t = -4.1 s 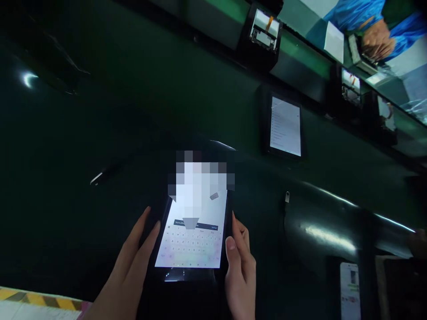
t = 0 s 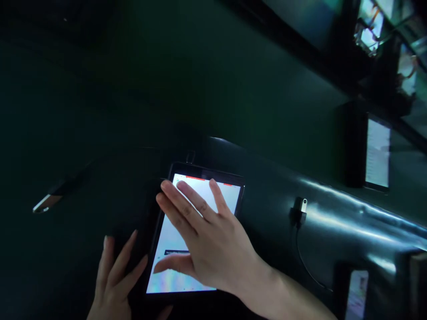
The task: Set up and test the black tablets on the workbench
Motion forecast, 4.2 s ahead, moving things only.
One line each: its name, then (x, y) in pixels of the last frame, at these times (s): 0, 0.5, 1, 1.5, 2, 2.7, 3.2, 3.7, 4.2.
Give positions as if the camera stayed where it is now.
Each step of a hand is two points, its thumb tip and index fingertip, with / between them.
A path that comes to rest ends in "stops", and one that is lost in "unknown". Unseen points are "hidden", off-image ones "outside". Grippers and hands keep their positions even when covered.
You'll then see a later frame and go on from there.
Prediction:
right hand: (150, 265)/(156, 196) (288, 189)/(287, 157) outside outside outside outside outside (232, 297)/(232, 279) (216, 292)/(229, 257)

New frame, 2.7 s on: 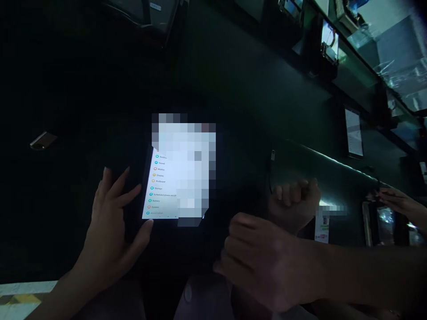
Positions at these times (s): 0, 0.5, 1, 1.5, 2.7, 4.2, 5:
left hand: (146, 217)/(142, 180) (164, 212)/(142, 173) (160, 211)/(143, 170) unknown
right hand: (221, 260)/(234, 268) (228, 259)/(219, 253) (213, 210)/(214, 207) (201, 213)/(212, 195) (179, 269)/(162, 231) (188, 264)/(168, 224) (197, 258)/(181, 224)

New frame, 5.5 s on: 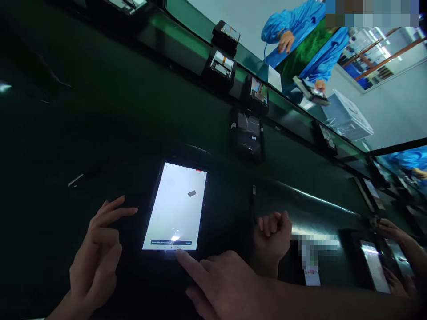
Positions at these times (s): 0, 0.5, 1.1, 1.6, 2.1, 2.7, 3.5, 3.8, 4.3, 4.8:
left hand: (115, 238)/(121, 247) (111, 242)/(119, 248) (131, 236)/(129, 236) (132, 234)/(135, 230) (132, 230)/(135, 226) (135, 229)/(137, 225) (138, 231)/(136, 224) (139, 228)/(137, 223) (161, 238)/(153, 219) (164, 224)/(153, 213)
right hand: (192, 292)/(176, 253) (203, 285)/(195, 274) (213, 255)/(196, 233) (214, 252)/(202, 228) (208, 243)/(197, 219) (205, 236)/(198, 219) (204, 276)/(199, 261) (214, 266)/(209, 264) (214, 287)/(206, 291) (219, 253)/(210, 247)

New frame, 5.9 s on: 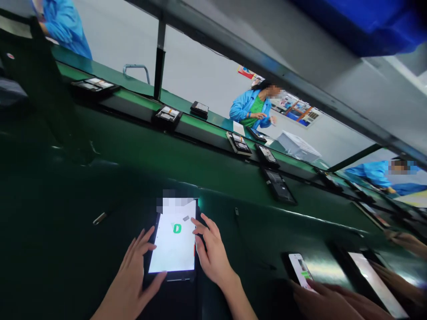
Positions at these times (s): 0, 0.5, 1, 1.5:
left hand: (162, 265)/(157, 249) (157, 277)/(156, 257) stops
right hand: (199, 238)/(192, 237) (191, 233)/(183, 234) (171, 246)/(159, 248) (202, 225)/(195, 226)

